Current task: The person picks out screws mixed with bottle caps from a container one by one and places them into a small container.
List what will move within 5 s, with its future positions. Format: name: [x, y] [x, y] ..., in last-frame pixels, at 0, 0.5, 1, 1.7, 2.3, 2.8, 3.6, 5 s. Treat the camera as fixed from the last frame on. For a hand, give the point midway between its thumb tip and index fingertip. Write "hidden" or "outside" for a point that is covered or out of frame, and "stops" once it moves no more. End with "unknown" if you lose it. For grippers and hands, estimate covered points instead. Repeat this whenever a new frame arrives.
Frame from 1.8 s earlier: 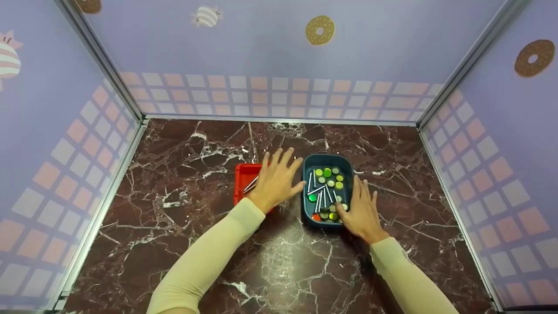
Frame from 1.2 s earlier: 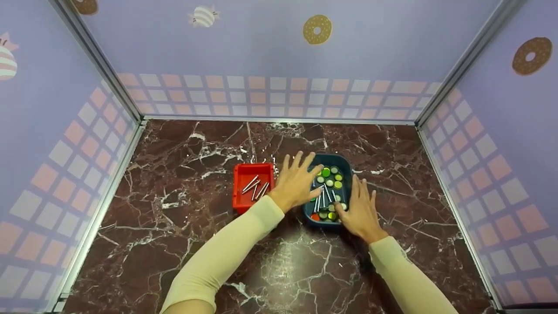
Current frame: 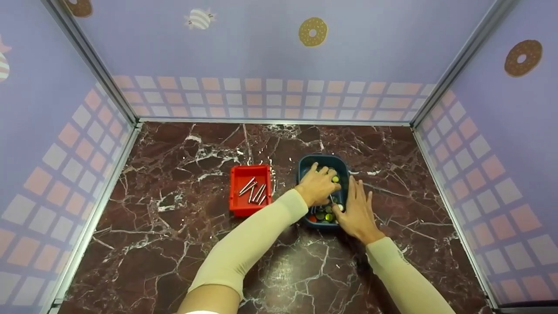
silver metal screw: [330, 199] hidden hidden hidden [323, 188] [317, 181] [280, 170] [257, 193]
left hand: [332, 192] [332, 191] [332, 189] [329, 185] [319, 176] [310, 171] [272, 166] [248, 179]

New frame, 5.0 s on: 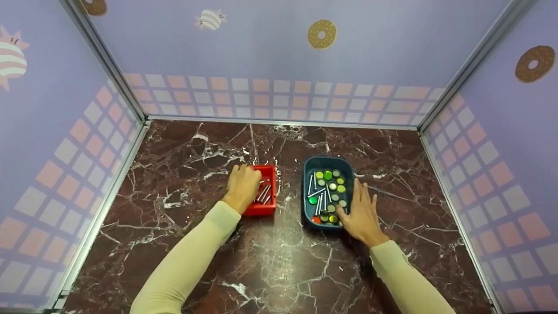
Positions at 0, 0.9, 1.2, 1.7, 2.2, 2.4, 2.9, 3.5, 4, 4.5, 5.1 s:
left hand: [253, 178] [260, 168] [271, 165] [290, 164] [310, 167] [316, 169] [330, 173] [331, 179] [323, 174] [320, 175] [319, 170]

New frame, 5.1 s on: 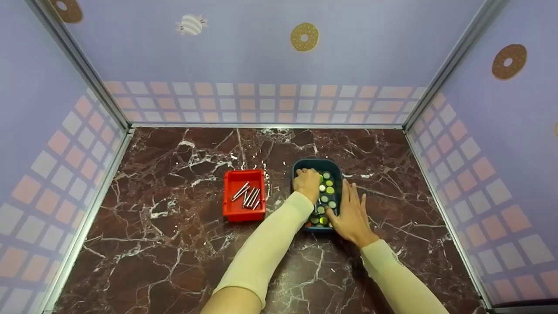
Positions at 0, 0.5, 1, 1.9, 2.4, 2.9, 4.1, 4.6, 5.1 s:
silver metal screw: hidden hidden hidden hidden hidden hidden [246, 185] [246, 190] [243, 198]
left hand: [308, 172] [312, 173] [315, 169] [305, 163] [288, 165] [268, 167] [243, 181] [243, 183] [246, 178]

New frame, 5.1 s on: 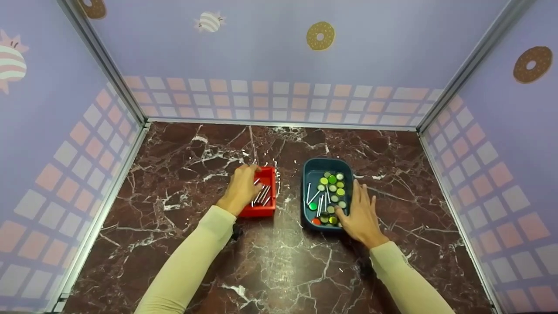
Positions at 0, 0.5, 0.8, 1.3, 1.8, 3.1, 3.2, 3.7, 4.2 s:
left hand: [258, 174] [264, 170] [270, 169] [283, 168] [300, 172] [329, 180] [328, 180] [325, 181] [318, 185]

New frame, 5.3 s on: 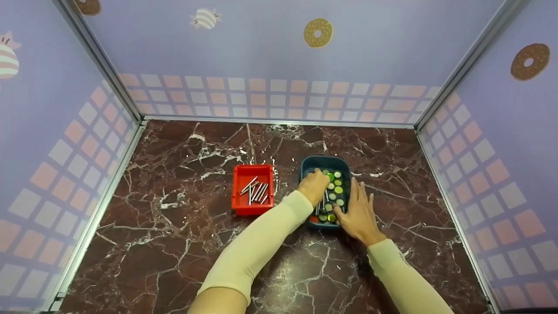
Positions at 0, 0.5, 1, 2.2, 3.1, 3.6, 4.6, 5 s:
silver metal screw: hidden hidden hidden [281, 165] [251, 168] [249, 174] [256, 188] [256, 188]
left hand: [319, 182] [319, 178] [315, 173] [280, 161] [249, 165] [247, 170] [252, 172] [258, 168]

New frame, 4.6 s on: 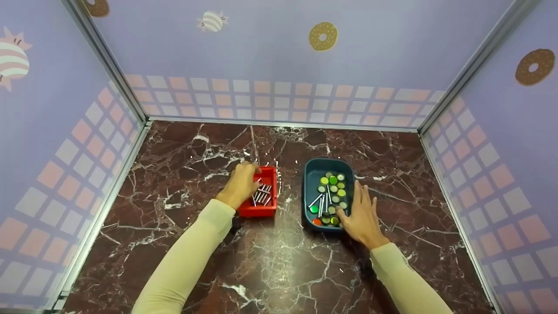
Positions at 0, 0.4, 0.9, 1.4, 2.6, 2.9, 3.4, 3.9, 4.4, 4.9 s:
left hand: [256, 174] [261, 170] [273, 166] [293, 170] [325, 191] stops

